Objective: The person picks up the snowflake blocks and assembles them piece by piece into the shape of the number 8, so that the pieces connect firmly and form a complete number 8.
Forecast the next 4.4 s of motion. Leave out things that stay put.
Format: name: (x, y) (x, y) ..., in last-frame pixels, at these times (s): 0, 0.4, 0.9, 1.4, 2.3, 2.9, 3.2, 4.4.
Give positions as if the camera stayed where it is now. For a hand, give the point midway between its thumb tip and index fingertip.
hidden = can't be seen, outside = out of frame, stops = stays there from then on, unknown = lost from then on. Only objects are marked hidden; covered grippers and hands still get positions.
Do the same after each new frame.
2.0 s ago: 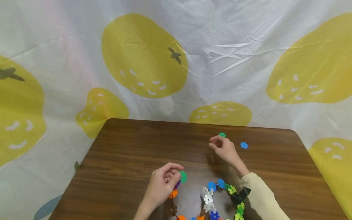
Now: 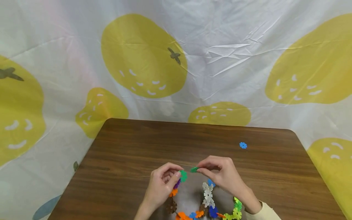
multicolored snowflake block figure-8 assembly: (208, 196) (208, 197) (207, 201) (207, 196) (208, 191) (208, 190) (208, 191) (208, 186)
green snowflake block: (194, 170) (191, 173) (187, 177) (188, 176) (191, 174) (192, 174) (192, 176) (187, 172)
blue snowflake block: (243, 145) (243, 145) (243, 145) (243, 145) (241, 154) (213, 161) (201, 171) (193, 168)
right hand: (198, 166) (195, 171) (192, 173) (214, 152) (239, 149) (213, 155) (202, 165) (207, 162)

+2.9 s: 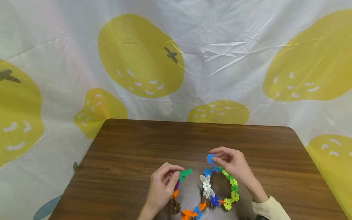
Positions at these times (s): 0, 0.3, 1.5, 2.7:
multicolored snowflake block figure-8 assembly: (206, 188) (206, 189) (207, 185) (203, 173)
blue snowflake block: (211, 159) (198, 169) (191, 166) (189, 166)
right hand: (212, 154) (200, 163) (205, 160) (201, 167)

